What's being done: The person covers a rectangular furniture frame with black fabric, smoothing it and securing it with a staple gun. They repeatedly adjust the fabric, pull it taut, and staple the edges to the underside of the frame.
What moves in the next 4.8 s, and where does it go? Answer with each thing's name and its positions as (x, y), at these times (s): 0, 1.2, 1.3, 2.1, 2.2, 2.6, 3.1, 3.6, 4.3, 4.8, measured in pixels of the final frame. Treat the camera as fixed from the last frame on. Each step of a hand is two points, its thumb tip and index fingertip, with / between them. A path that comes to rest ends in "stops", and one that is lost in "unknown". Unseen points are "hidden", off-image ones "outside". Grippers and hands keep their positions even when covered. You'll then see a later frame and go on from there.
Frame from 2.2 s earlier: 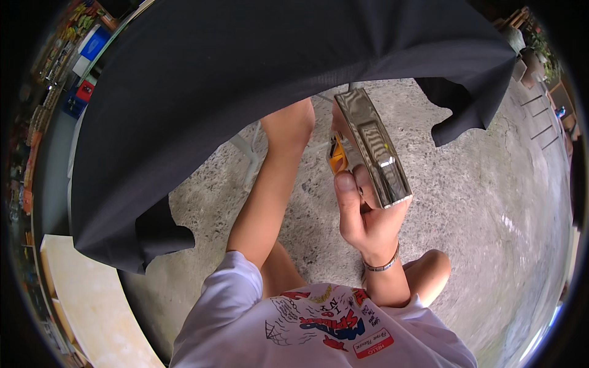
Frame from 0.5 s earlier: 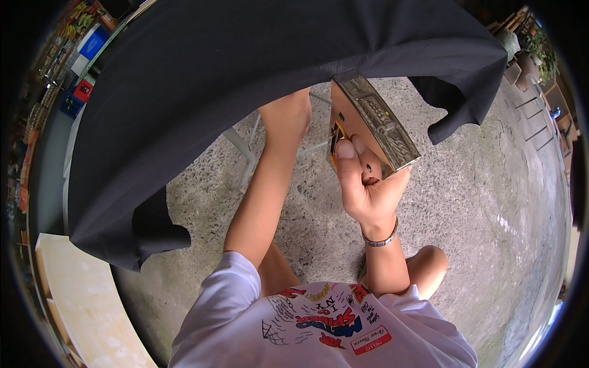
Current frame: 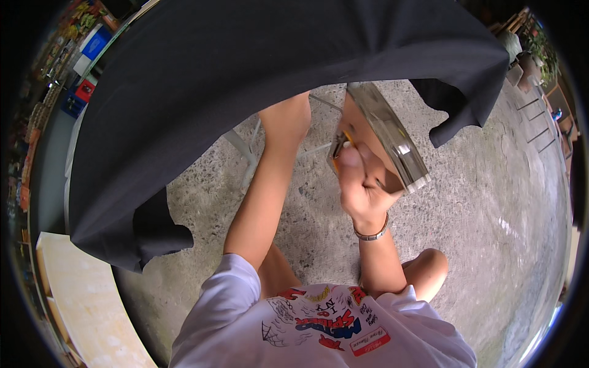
chrome staple gun with yellow handle: (375, 140) (516, 344) (511, 348) (524, 64) (506, 35) outside outside outside stops
black fabric-covered frame: (244, 51) (264, 45) (264, 44) (263, 62) (267, 82) (262, 75) (270, 26) (282, 24) (286, 31) (295, 28)
left hand: (296, 75)/(293, 52) (315, 154)/(329, 166) (328, 145)/(341, 163) (436, 170)/(416, 183) (434, 214)/(415, 223) (496, 218)/(492, 229) outside/(383, 11) outside/(392, 12) (477, 45)/(469, 57) (488, 51)/(478, 58)
right hand: (335, 151)/(345, 141) (507, 333)/(494, 344) (504, 338)/(490, 350) (523, 70)/(527, 81) (509, 41)/(512, 50) outside outside outside outside/(188, 3) outside/(192, 9)

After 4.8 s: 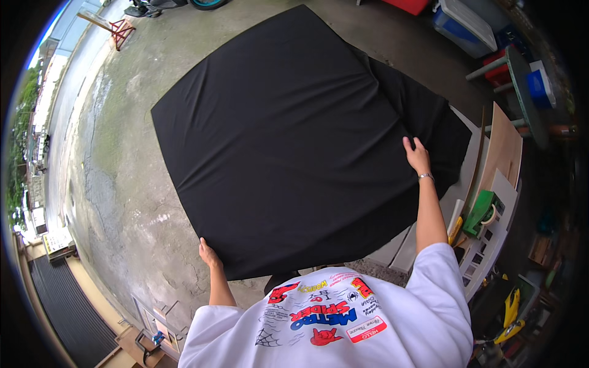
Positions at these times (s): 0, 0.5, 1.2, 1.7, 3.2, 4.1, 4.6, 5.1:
black fabric-covered frame: (290, 152) (285, 155) (307, 151) (320, 151) (306, 169) (298, 165) (296, 175) (299, 182)
left hand: (199, 238)/(208, 238) (162, 217)/(171, 217) (182, 139)/(185, 145) (175, 148)/(183, 149) (222, 208)/(229, 201) (235, 233)/(242, 222) (236, 223)/(243, 212) (267, 240)/(274, 224)
right hand: (407, 136)/(415, 139) (414, 204)/(414, 213) (382, 262)/(379, 267) (390, 277)/(389, 278) (394, 277)/(395, 279) (294, 261)/(289, 234) (285, 243)/(297, 236) (282, 245)/(298, 233)

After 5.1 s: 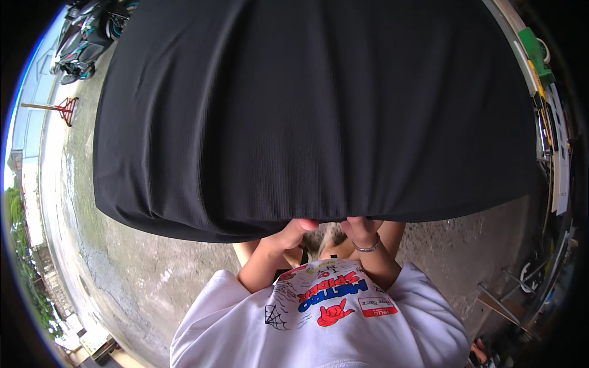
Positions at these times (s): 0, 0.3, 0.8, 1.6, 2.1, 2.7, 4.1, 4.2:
black fabric-covered frame: (313, 101) (286, 114) (229, 132) (275, 100) (301, 102) (308, 96) (358, 83) (368, 76)
left hand: (308, 226)/(306, 185) (237, 219)/(238, 166) (130, 228)/(128, 206) (257, 217)/(276, 162) (313, 190)/(294, 153) (328, 185)/(316, 158) (316, 169)/(304, 141) (307, 171)/(293, 136)
right hand: (343, 226)/(361, 185) (337, 210)/(361, 165) (356, 196)/(380, 160) (345, 197)/(365, 168) (337, 189)/(356, 161) (339, 179)/(344, 160) (364, 272)/(355, 249) (433, 278)/(435, 247)

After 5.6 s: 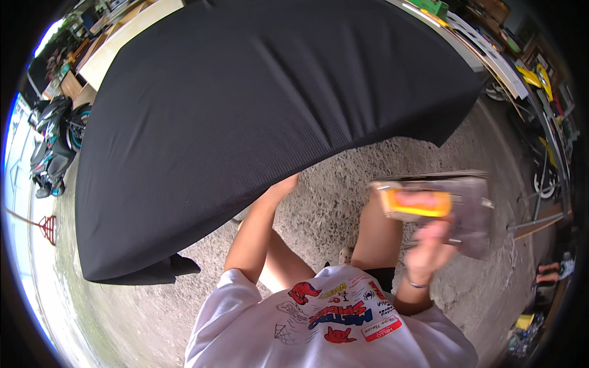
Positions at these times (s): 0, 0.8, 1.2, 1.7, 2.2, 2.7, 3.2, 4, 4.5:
chrome staple gun with yellow handle: (440, 207) (338, 199) (337, 200) (338, 199) (334, 200) (336, 198) (336, 196) (384, 209) (358, 207)
black fabric-covered frame: (253, 106) (247, 114) (244, 115) (245, 115) (242, 116) (247, 113) (248, 108) (261, 115) (263, 93)
left hand: (289, 157)/(296, 148) (311, 170)/(316, 166) (308, 171)/(316, 173) (305, 169)/(315, 168) (302, 163)/(308, 166) (297, 168)/(314, 184) (301, 166)/(312, 166) (286, 209)/(287, 173) (314, 185)/(298, 145)
right hand: (427, 225)/(420, 201) (313, 217)/(322, 199) (311, 217)/(318, 201) (312, 217)/(319, 203) (308, 219)/(315, 205) (311, 215)/(317, 202) (304, 208)/(314, 201) (366, 218)/(359, 212) (347, 216)/(347, 213)

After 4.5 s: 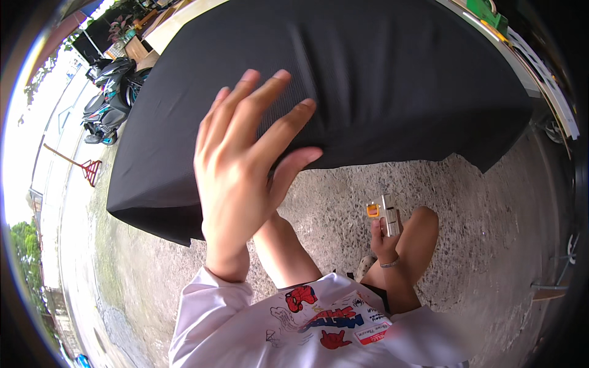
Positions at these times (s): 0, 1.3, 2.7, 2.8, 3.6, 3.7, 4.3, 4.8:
chrome staple gun with yellow handle: (386, 215) (367, 213) (560, 194) (559, 178) (513, 48) (513, 48) (505, 46) (498, 54)
black fabric-covered frame: (318, 83) (316, 85) (316, 85) (316, 85) (304, 83) (306, 74) (300, 93) (295, 95)
left hand: (318, 171)/(307, 128) (313, 149)/(298, 115) (351, 322)/(347, 305) (357, 324)/(353, 307) (386, 154)/(384, 183) (388, 149)/(382, 180) (301, 197)/(304, 209) (249, 227)/(274, 235)
right hand: (373, 222)/(374, 219) (352, 225)/(355, 221) (551, 222)/(552, 218) (549, 203)/(551, 198) (494, 68)/(490, 53) (499, 91)/(490, 73) (503, 79)/(502, 57) (501, 83)/(496, 65)

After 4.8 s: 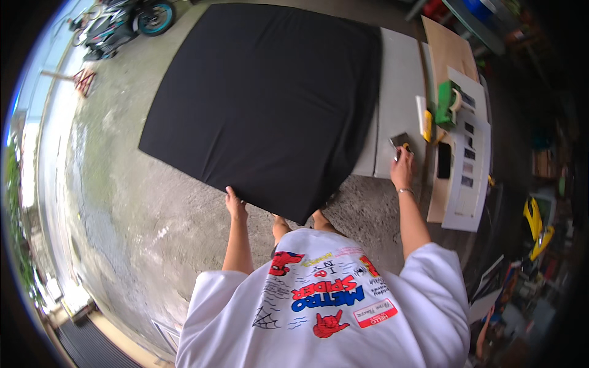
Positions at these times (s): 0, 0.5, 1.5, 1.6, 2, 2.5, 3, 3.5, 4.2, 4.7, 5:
black fabric-covered frame: (267, 103) (264, 105) (241, 120) (242, 121) (254, 132) (269, 134) (277, 147) (268, 141) (273, 156) (277, 163) (275, 167)
left hand: (227, 187)/(235, 187) (259, 203)/(263, 202) (168, 212)/(169, 219) (160, 208)/(161, 213) (150, 181)/(150, 188) (160, 212)/(163, 211) (327, 210)/(328, 196) (340, 216)/(335, 212) (341, 215)/(336, 207) (329, 219)/(324, 207) (339, 210)/(329, 199)
right hand: (393, 160)/(399, 148) (368, 164)/(377, 155) (343, 116)/(356, 117) (341, 142)/(355, 141) (342, 197)/(353, 200) (367, 220)/(356, 215) (354, 212)/(353, 204) (346, 210)/(345, 205) (339, 213)/(338, 201) stops

